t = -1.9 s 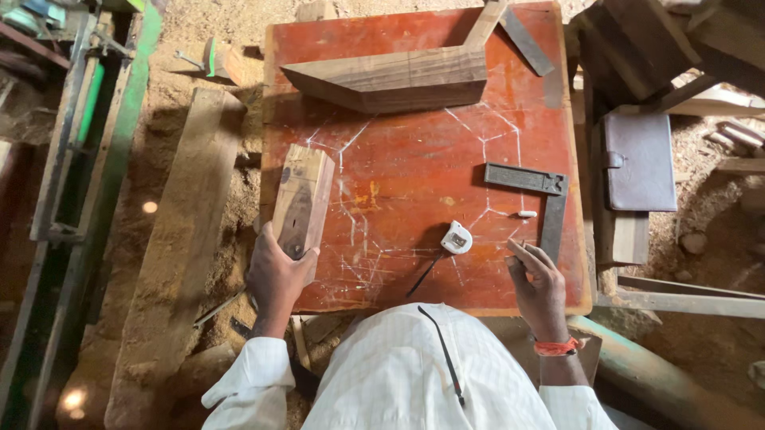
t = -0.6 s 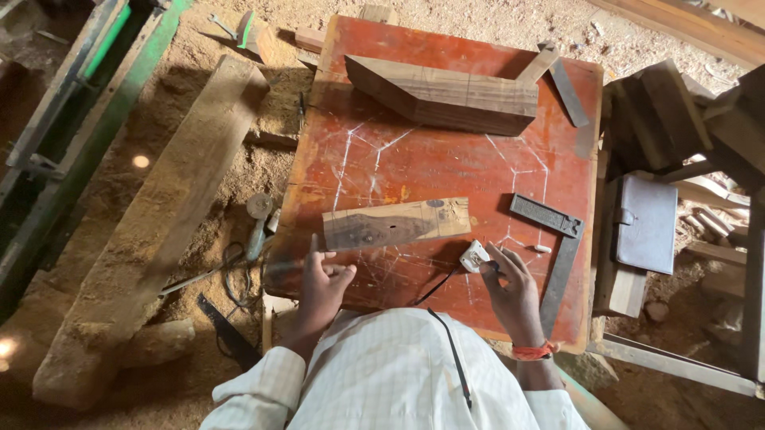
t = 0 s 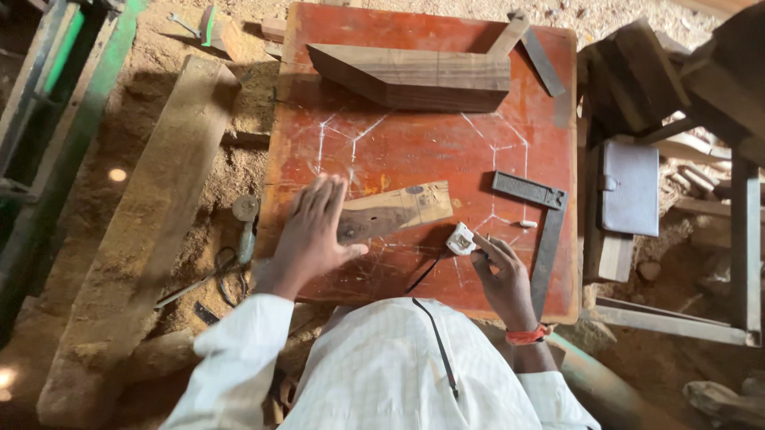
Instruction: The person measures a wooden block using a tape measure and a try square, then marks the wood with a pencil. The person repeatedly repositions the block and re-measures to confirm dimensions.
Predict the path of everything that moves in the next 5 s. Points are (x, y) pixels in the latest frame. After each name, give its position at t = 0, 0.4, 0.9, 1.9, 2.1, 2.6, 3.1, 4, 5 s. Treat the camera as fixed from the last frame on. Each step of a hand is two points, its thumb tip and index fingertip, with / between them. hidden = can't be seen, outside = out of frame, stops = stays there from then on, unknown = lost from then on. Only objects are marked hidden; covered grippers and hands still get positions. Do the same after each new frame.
short two-tone wooden block: (382, 214) (386, 211) (386, 211) (355, 178) (324, 144) stops
pencil: (491, 250) (527, 261) (518, 250) (558, 280) (564, 290) (568, 291) (565, 283) (555, 272) (551, 272)
left hand: (368, 250)/(343, 174) (332, 205)/(303, 163) (334, 180)/(343, 162) (375, 189)/(367, 143) (339, 149)/(304, 150) (338, 137)/(297, 137) (298, 105)/(284, 121) (343, 155)/(301, 124) (337, 164)/(322, 151)
right hand: (474, 255)/(476, 235) (510, 267)/(515, 249) (500, 257)/(499, 236) (541, 281)/(545, 263) (544, 288)/(546, 271) (549, 288)/(552, 272) (547, 282)/(552, 266) (533, 274)/(543, 254) (531, 274)/(539, 253)

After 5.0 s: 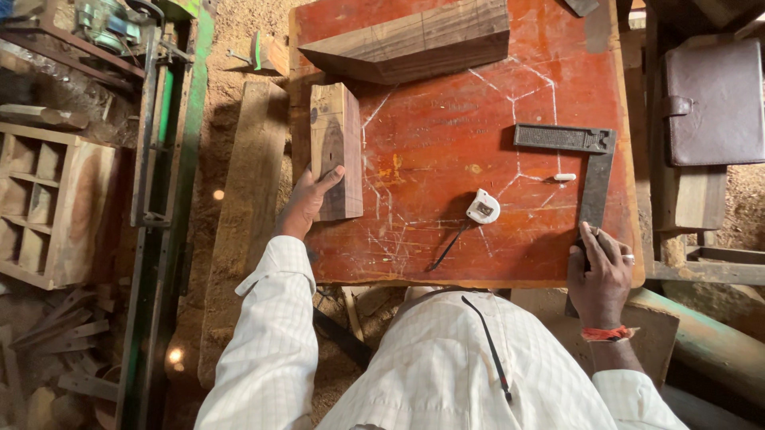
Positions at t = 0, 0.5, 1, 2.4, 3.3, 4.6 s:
short two-tone wooden block: (336, 150) (340, 148) (338, 146) (340, 144) (328, 155) (349, 176)
left hand: (343, 170)/(336, 159) (352, 169)/(327, 152) (356, 168)/(318, 134) (296, 191)/(310, 184) (351, 211)/(309, 206) (317, 215)/(269, 219)

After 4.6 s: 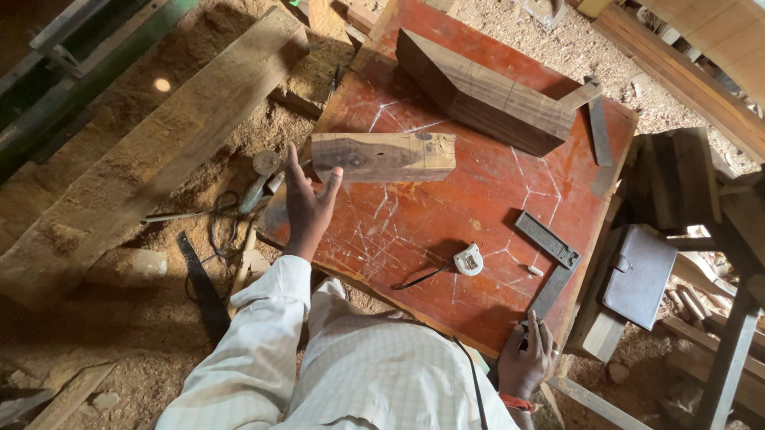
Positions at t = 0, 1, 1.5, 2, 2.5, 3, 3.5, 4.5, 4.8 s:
white and blue tape measure: (467, 260) (467, 260) (467, 260) (467, 260) (467, 260) (471, 254) (426, 269) (417, 84) (431, 78)
left hand: (339, 170)/(286, 143) (343, 169)/(305, 141) (336, 178)/(299, 157) (339, 168)/(345, 198) (455, 258)/(452, 235) (473, 276)/(481, 254) (428, 276)/(437, 263) (432, 77)/(430, 80) (441, 70)/(438, 70)
right hand: (520, 326)/(531, 312) (521, 328)/(534, 313) (522, 320)/(535, 306) (520, 318)/(532, 303) (520, 321)/(533, 307) (521, 325)/(534, 311) (526, 322)/(536, 307) (514, 120)/(513, 124) (519, 107)/(522, 112)

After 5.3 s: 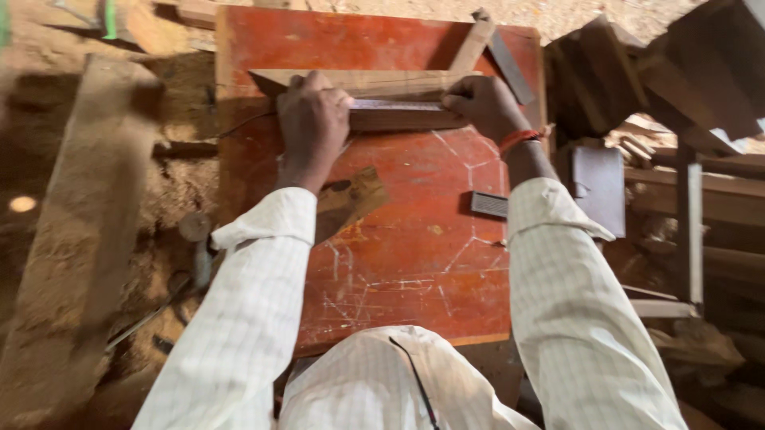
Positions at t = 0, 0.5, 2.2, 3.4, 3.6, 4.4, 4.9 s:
white and blue tape measure: (336, 104) (342, 106) (348, 115) (225, 267) (220, 260) (222, 253) (216, 255)
left hand: (349, 98)/(344, 102) (358, 101)/(350, 104) (340, 119)/(350, 132) (232, 271)/(227, 274) (235, 260)/(224, 261) (232, 254)/(220, 259) (225, 257)/(215, 262)
right hand: (446, 99)/(448, 99) (453, 96)/(453, 96) (460, 92)/(466, 83) (339, 208)/(333, 199) (332, 197)/(330, 194) (326, 189)/(325, 187) (329, 181)/(327, 182)

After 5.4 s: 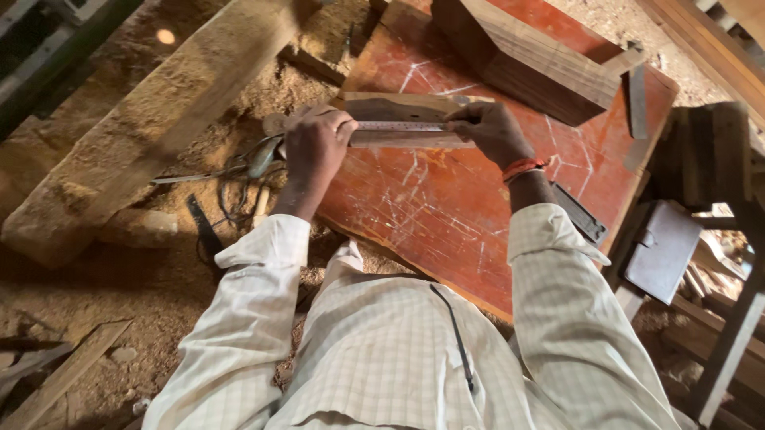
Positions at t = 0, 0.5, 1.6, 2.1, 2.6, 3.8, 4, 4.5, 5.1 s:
short two-tone wooden block: (404, 119) (404, 119) (404, 119) (437, 110) (422, 75) (413, 86) (412, 88) (418, 85) (417, 84)
white and blue tape measure: (337, 127) (336, 122) hidden (522, 246) stops
left hand: (354, 123)/(345, 124) (355, 125)/(348, 125) (405, 117)/(394, 89) (433, 131)/(431, 66) (440, 76)/(404, 58) (444, 65)/(402, 54) (414, 32)/(371, 59) (431, 112)/(406, 53) (427, 111)/(404, 55)
right hand: (450, 127)/(448, 125) (452, 120)/(450, 119) (473, 187)/(478, 186) (526, 254)/(532, 255) (534, 253)/(542, 245) (547, 252)/(544, 246) stops

